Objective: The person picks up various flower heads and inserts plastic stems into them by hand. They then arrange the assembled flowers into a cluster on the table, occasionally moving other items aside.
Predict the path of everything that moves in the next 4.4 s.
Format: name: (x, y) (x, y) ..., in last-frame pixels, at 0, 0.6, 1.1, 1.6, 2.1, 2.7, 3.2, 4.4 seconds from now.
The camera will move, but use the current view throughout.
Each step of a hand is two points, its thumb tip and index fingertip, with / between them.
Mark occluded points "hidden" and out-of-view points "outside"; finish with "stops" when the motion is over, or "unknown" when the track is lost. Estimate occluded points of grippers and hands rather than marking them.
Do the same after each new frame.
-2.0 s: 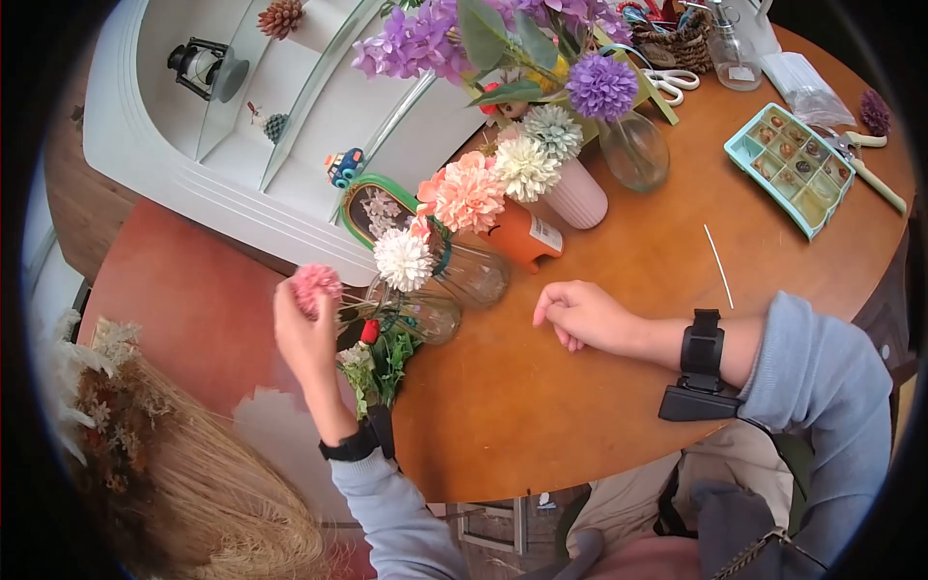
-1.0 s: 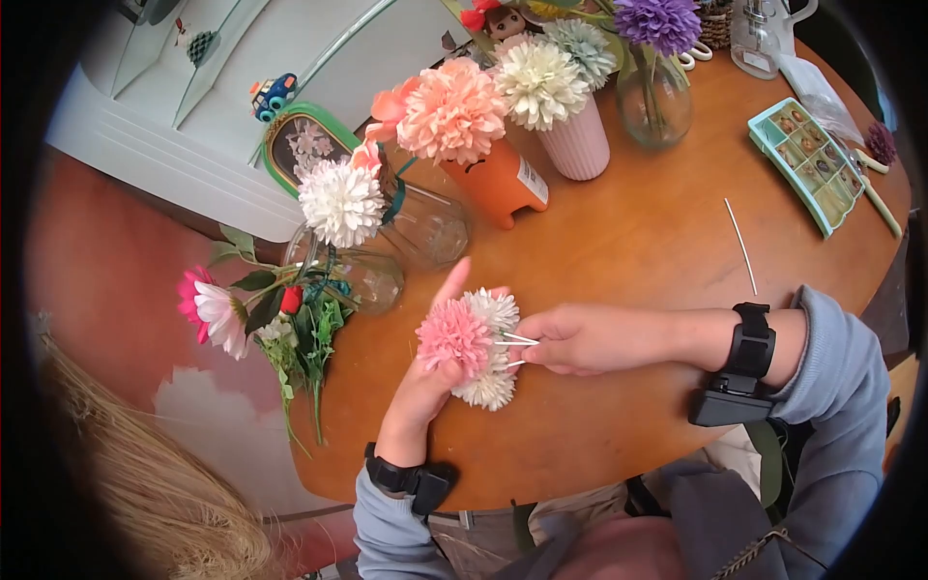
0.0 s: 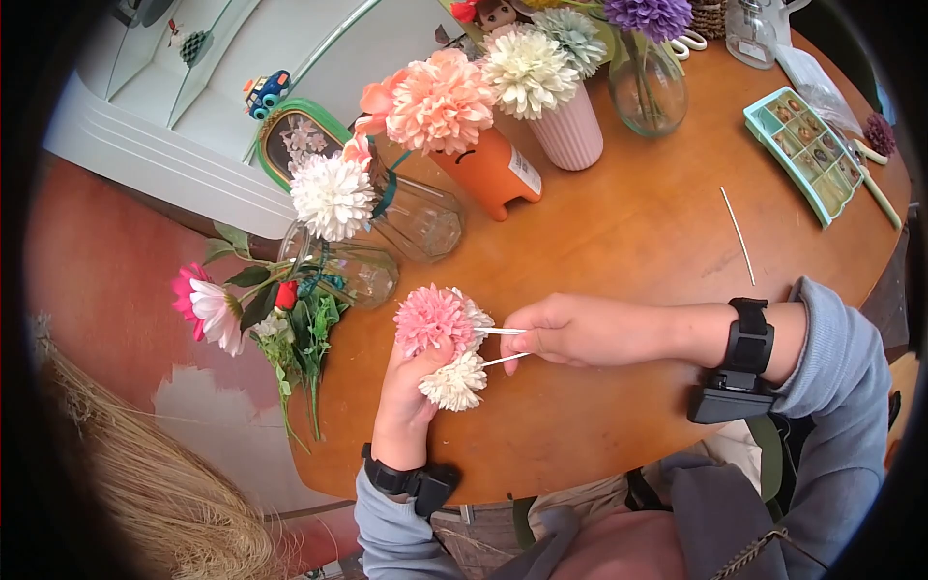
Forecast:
bunch of pink, white and cream pompom flower heads: (447, 342) (406, 313) (492, 290) stops
bunch of three white plastic stems: (503, 339) (499, 301) (502, 291) (491, 357) (476, 366) (482, 371) (484, 367) (383, 368)
left hand: (442, 335)/(446, 298) (396, 298)/(404, 275) (398, 318)/(390, 252) (486, 406)/(474, 300) (489, 378)/(497, 354) (440, 363)/(493, 363) (478, 383)/(486, 359) (368, 339)/(374, 339)
right hand: (513, 346)/(521, 375) (517, 310)/(510, 342) (522, 300)/(515, 327) (510, 363)/(523, 402) (516, 373)/(525, 403) (510, 379)/(521, 404) (516, 372)/(529, 401) (516, 361)/(523, 391)

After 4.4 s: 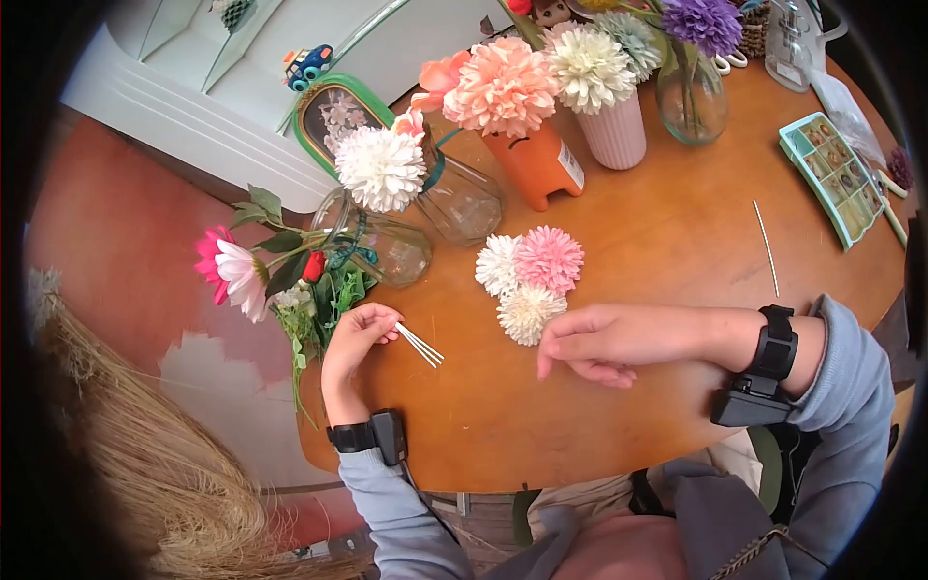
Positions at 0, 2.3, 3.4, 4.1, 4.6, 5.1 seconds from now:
bunch of three white plastic stems: (419, 344) (470, 401) stops
magenta and pale pink flowers with leafy stems: (251, 271) (139, 368) (370, 314) (356, 316) (348, 302) (316, 294)
left hand: (394, 317)/(400, 319) (178, 359)/(179, 337) (389, 402)/(381, 390) (386, 370)/(379, 366) (373, 361)/(358, 332) (348, 335)/(329, 310)

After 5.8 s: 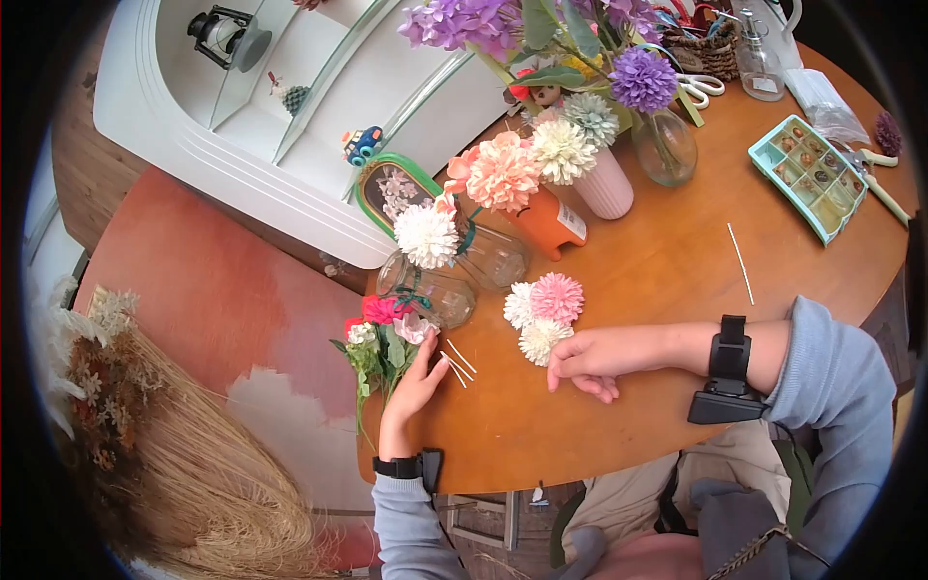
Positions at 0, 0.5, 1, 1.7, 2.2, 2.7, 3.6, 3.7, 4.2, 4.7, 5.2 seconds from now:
left hand: (446, 360)/(434, 331) (448, 352)/(440, 337) (465, 343)/(460, 330) (512, 370)/(509, 342) (505, 379)/(498, 342) (483, 383)/(472, 346) (451, 400)/(440, 375) (442, 390)/(437, 361) (471, 354)/(470, 329) (474, 340)/(480, 325) (507, 359)/(509, 342)

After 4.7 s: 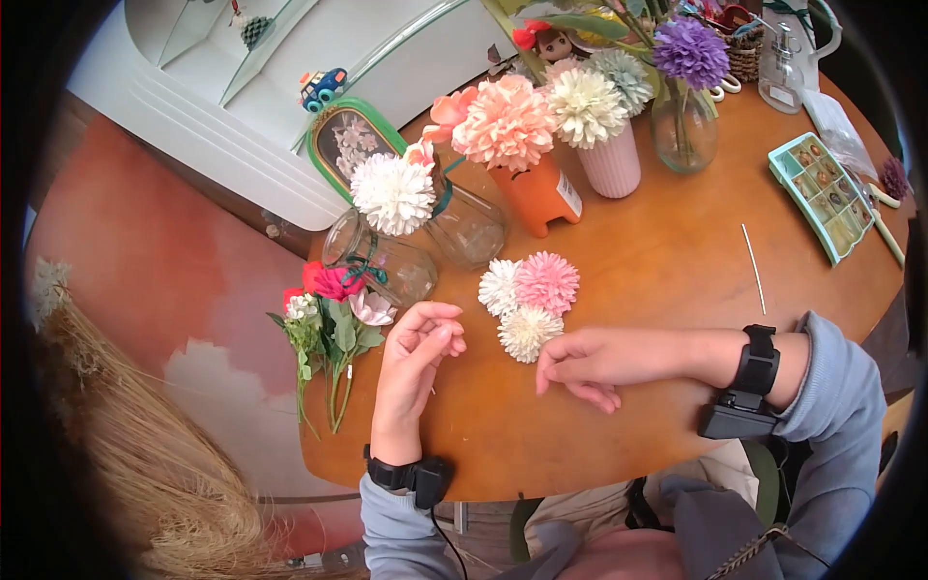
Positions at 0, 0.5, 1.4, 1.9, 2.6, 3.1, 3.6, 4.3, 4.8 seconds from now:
left hand: (447, 331)/(454, 311) (489, 357)/(491, 335) (488, 353)/(493, 333) (486, 349)/(493, 332) (491, 350)/(499, 344) (495, 355)/(498, 347) (497, 361)/(491, 354) (498, 362)/(500, 355) (498, 363)/(498, 352)

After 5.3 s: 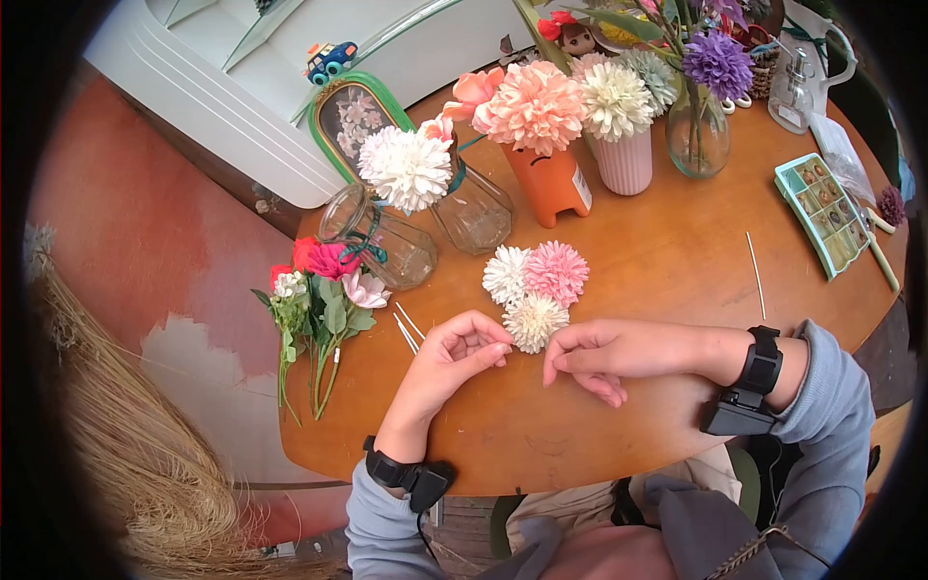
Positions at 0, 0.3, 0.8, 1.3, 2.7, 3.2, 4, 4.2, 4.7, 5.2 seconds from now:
white and pale pink pompom flowers with stems: (405, 168) (405, 168) (405, 168) (405, 168) (405, 168) (416, 156) (384, 131) (330, 98) (469, 248) (493, 267)
small peach flower with white stem: (436, 129) (436, 129) (436, 129) (436, 129) (436, 129) (436, 129) (420, 137) (362, 109) (535, 273) (538, 276)

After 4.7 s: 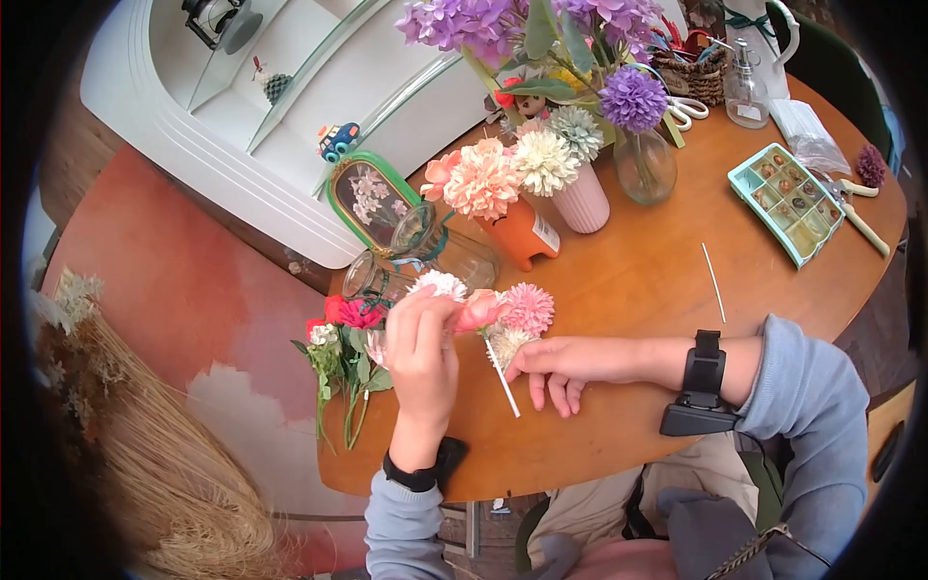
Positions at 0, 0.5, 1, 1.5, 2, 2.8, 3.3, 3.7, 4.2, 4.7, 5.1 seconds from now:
white and pale pink pompom flowers with stems: (435, 297) (457, 309) (476, 363) (463, 353) (463, 353) (463, 353) (463, 353) (463, 353) (470, 344) (435, 330) (463, 341)
small peach flower with white stem: (477, 310) (489, 313) (491, 343) (454, 313) (483, 350) (491, 348) (486, 348) (486, 346) (496, 347) (488, 348) (498, 353)
left hand: (446, 316)/(448, 307) (465, 324)/(461, 314) (508, 368)/(499, 320) (461, 324)/(434, 290) (450, 319)/(441, 295) (504, 367)/(497, 329) (493, 353)/(488, 336) (489, 346)/(484, 333) (491, 380)/(487, 321) (452, 345)/(451, 314) (475, 360)/(491, 331)
right hand: (522, 361)/(515, 382) (518, 362)/(504, 384) (514, 370)/(506, 393) (521, 341)/(500, 338) (520, 346)/(499, 355) (521, 346)/(511, 359) (520, 345)/(506, 358) (518, 345)/(506, 359) (520, 344)/(506, 354) (518, 335)/(507, 359) (514, 343)/(503, 376)

